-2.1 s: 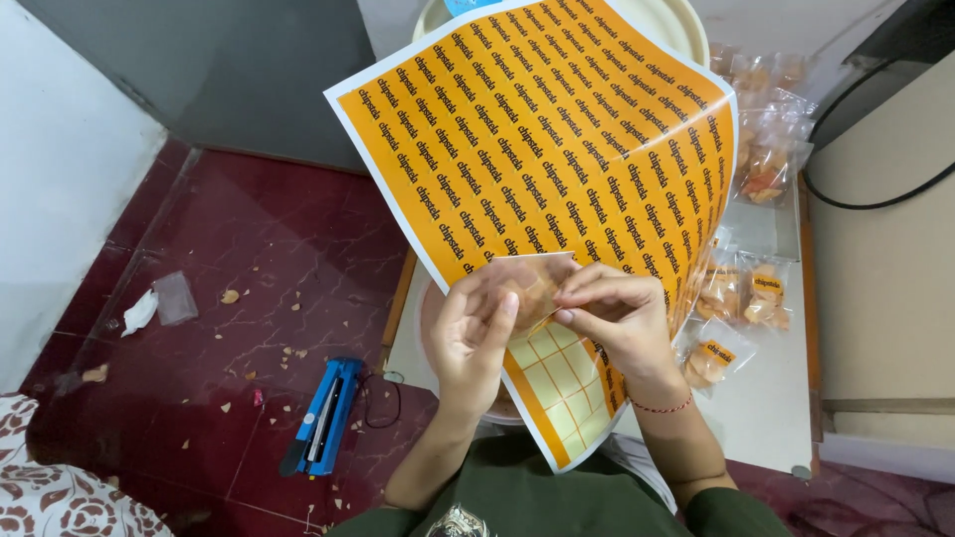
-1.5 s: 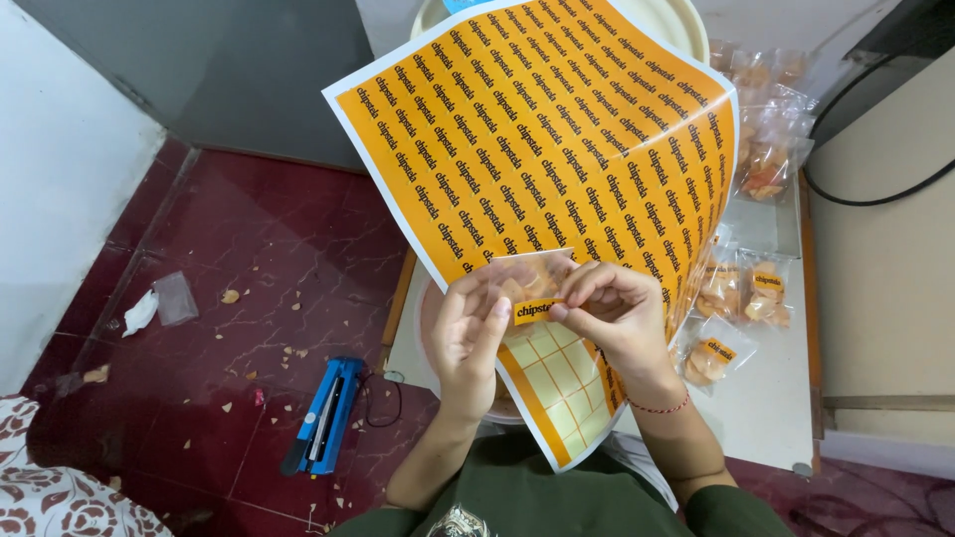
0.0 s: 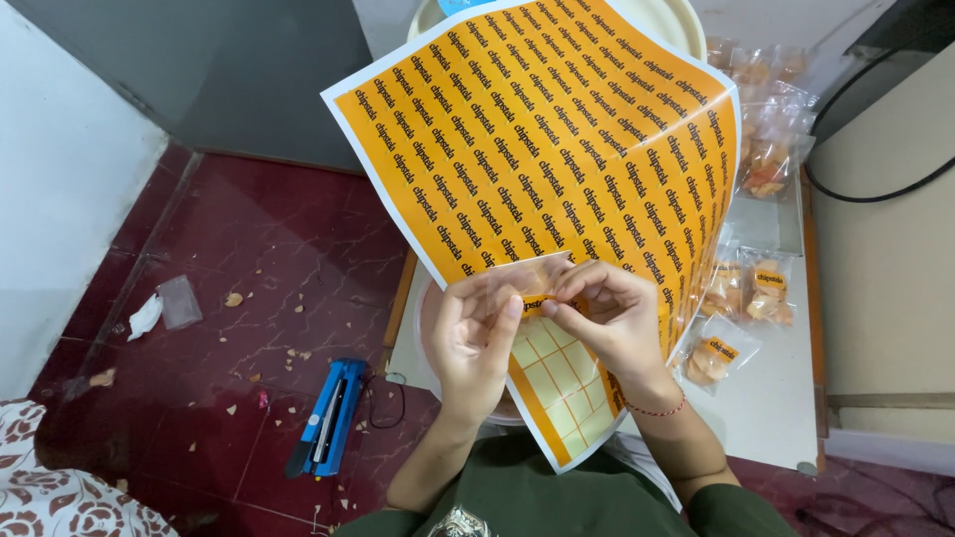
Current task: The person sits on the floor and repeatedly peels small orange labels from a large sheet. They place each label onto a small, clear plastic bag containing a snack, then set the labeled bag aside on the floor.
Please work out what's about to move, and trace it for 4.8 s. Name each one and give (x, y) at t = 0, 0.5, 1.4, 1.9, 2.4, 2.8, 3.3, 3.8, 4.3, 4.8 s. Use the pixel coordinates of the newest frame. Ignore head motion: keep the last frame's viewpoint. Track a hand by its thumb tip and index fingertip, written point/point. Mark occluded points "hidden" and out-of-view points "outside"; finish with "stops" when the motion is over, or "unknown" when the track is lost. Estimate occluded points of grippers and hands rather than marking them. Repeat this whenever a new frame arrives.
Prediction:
large orange label sheet: (545, 186) (545, 186) (545, 186) (545, 186) (549, 169) (536, 162) (553, 167) (553, 179) (526, 183) (548, 179)
clear snack bag: (522, 292) (525, 298) (534, 303) (578, 302) (767, 288) (717, 323) (701, 358) stops
clear snack bag: hidden hidden hidden (763, 143) (763, 143) (763, 143) (763, 143) (763, 143) (733, 175) (847, 177)
small orange label: (533, 303) (530, 308) (538, 314) (601, 313) (787, 279) (729, 306) (721, 318) (713, 330) stops
left hand: (518, 304)/(502, 273) (511, 305)/(495, 276) (508, 309)/(506, 270) (564, 344)/(547, 275) (633, 347)/(608, 273) (635, 341)/(628, 282) (642, 349)/(633, 289) (643, 386)/(687, 315) (691, 272)/(733, 225) (751, 256)/(776, 136)
right hand: (540, 308)/(559, 298) (569, 293)/(574, 251) (545, 291)/(538, 288) (598, 284)/(587, 291) (803, 272)/(794, 256) (697, 301)/(756, 272) (730, 282)/(733, 251) (776, 210)/(767, 184) (735, 185)/(737, 165) (857, 176)/(885, 133)

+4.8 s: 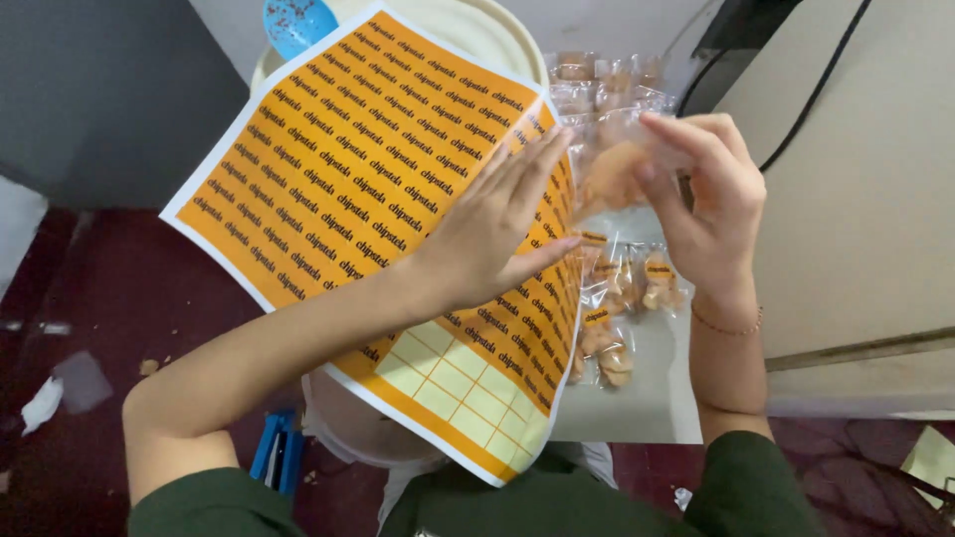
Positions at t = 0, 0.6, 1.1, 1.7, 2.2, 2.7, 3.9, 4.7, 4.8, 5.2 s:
large orange label sheet: (395, 216) (364, 246) (362, 249) (373, 253) (369, 255) (347, 266) (328, 276) (342, 269) stops
clear snack bag: (615, 172) (282, 418) (265, 446) (277, 479) (331, 488) (308, 491) (277, 510) (301, 516) (300, 516) (243, 531)
small orange label: hidden (357, 348) (357, 348) (357, 348) (357, 348) (357, 348) (364, 354) (366, 331) (373, 329) (371, 314)
left hand: (585, 249)/(570, 137) (310, 403)/(311, 365) (250, 422)/(262, 408) (279, 430)/(285, 407) (361, 414)/(357, 374) (353, 408)/(345, 375) (332, 425)/(348, 409) (335, 414)/(349, 414) (338, 413)/(349, 415) (281, 459)/(279, 403)
right hand: (642, 159)/(651, 117) (449, 327)/(424, 312) (379, 368)/(344, 362) (384, 375)/(349, 359) (379, 374)/(348, 361) (365, 395)/(351, 389) (356, 390)/(359, 393) (346, 358)/(351, 361) (356, 345)/(357, 345) (355, 325)/(352, 331)

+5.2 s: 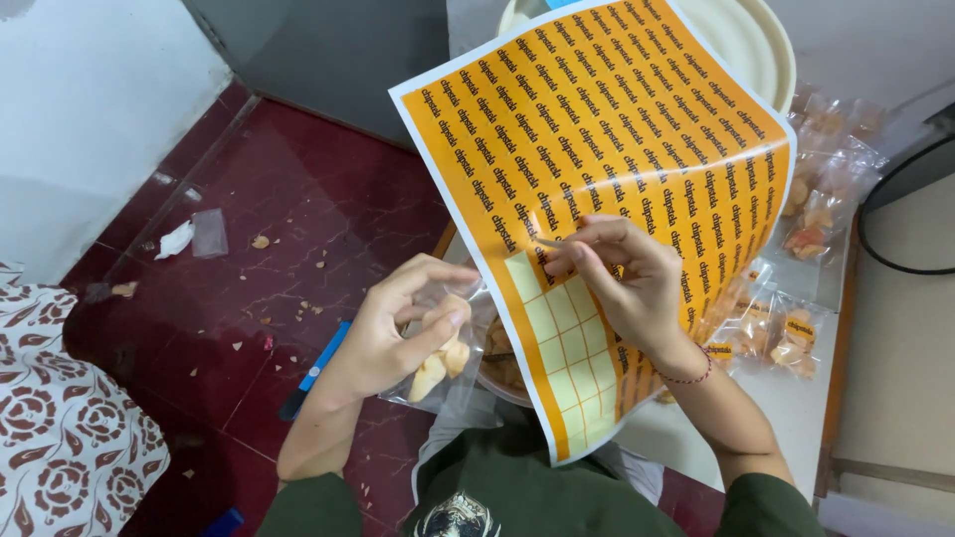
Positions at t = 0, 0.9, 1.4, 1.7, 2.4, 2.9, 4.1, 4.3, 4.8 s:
clear snack bag: (437, 355) (428, 255) (495, 238) (508, 241) (551, 252) (550, 251) (558, 246) stops
small orange label: (552, 246) (558, 231) (575, 244) (576, 270) (586, 268) (571, 271) (562, 253) stops
left hand: (462, 319)/(474, 275) (433, 240)/(434, 241) (490, 256)/(441, 177) (514, 250)/(502, 220) (544, 266)/(542, 236) (530, 240)/(531, 238) (526, 248)/(534, 238) (556, 270)/(542, 247) (549, 264)/(538, 238)
right hand: (572, 241)/(565, 245) (586, 246)/(581, 235) (591, 253)/(618, 225) (596, 278)/(609, 268) (612, 269)/(616, 262) (580, 263)/(586, 256) (572, 251)/(582, 236) stops

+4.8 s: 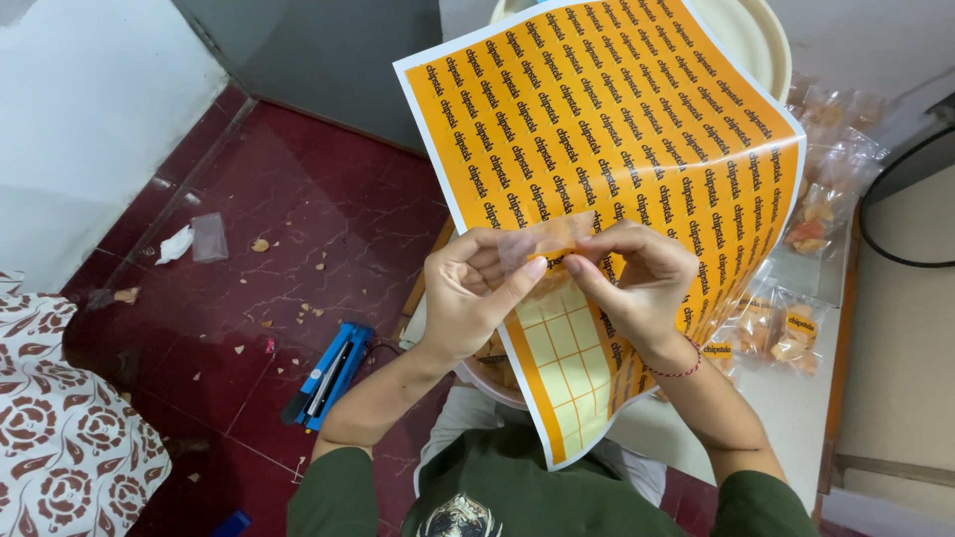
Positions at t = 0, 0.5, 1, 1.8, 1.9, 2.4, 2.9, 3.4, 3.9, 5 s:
clear snack bag: (548, 251) (548, 257) (548, 258) (540, 242) (549, 244) (858, 326) (766, 359) (783, 371) (778, 406) (778, 406)
clear snack bag with a red chip: (812, 224) (812, 224) (812, 224) (812, 224) (812, 224) (812, 224) (812, 224) (812, 224) (812, 224) (860, 205)
small orange label: (552, 257) (550, 260) (547, 248) (541, 236) (551, 236) (872, 315) (771, 347) (777, 352) (778, 396) (778, 396)
left hand: (542, 269)/(530, 242) (538, 266)/(534, 240) (520, 248)/(522, 229) (535, 264)/(526, 216) (521, 264)/(529, 217) (657, 389)/(686, 381) (709, 461)/(759, 421) (717, 427)/(754, 401) (747, 377)/(784, 344) (846, 290)/(868, 223)
right hand: (564, 257)/(579, 242) (555, 253)/(556, 230) (595, 234)/(565, 234) (572, 230)/(555, 219) (586, 232)/(565, 220) (933, 322)/(923, 302) (798, 340)/(792, 337) (811, 350)/(815, 343) (836, 280)/(834, 278) (857, 218)/(895, 192)

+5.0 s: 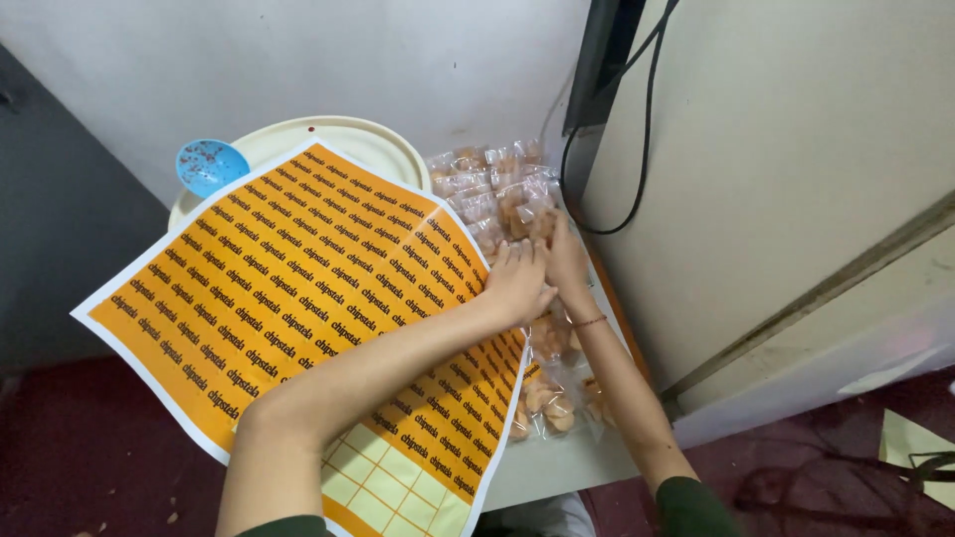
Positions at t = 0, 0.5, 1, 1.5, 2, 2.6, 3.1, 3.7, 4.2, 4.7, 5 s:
clear snack bag with a red chip: (543, 227) (519, 238) (270, 402) (174, 530) (247, 520) (247, 510) (231, 518) (254, 517) outside (169, 477) (165, 473)
small orange label: hidden hidden hidden (260, 430) (260, 430) (264, 429) (259, 435) (258, 427) (268, 418) (301, 372) (372, 353)
left hand: (559, 293)/(540, 242) (562, 283)/(530, 221) (244, 396)/(281, 375) (145, 516)/(171, 508) (243, 485)/(260, 479) (241, 496)/(260, 466) (228, 501)/(248, 469) (246, 512)/(262, 479) outside/(208, 499) (138, 478)/(171, 417) (145, 507)/(164, 447)
right hand: (538, 240)/(548, 213) (504, 288)/(530, 221) (414, 406)/(399, 380) (294, 444)/(260, 442) (269, 460)/(246, 438) (267, 458)/(261, 455) (265, 454)/(261, 458) (268, 432)/(260, 435) (267, 412)/(258, 411) (299, 378)/(288, 374) (372, 369)/(368, 361)

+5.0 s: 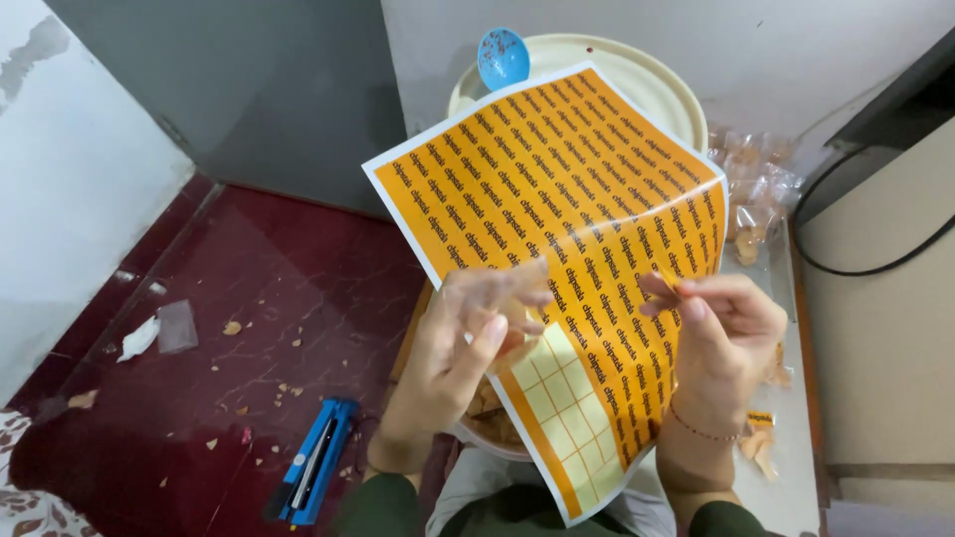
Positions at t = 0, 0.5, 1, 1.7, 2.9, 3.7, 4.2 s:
clear snack bag with a red chip: (500, 306) (514, 331) (531, 347) (592, 397) (598, 386) (621, 398) (607, 390)
small orange label: (670, 282) (639, 318) (575, 366) (596, 406) (607, 386) hidden hidden
left hand: (503, 327)/(522, 283) (513, 344)/(524, 307) (516, 369)/(513, 319) (571, 415)/(572, 350) (602, 401)/(591, 363) (630, 403)/(613, 380) (586, 391)/(580, 369)
right hand: (687, 297)/(681, 288) (654, 337)/(658, 329) (598, 376)/(604, 364) (620, 399)/(626, 395) (610, 389)/(627, 382) (665, 398)/(664, 385) (655, 415)/(642, 375)

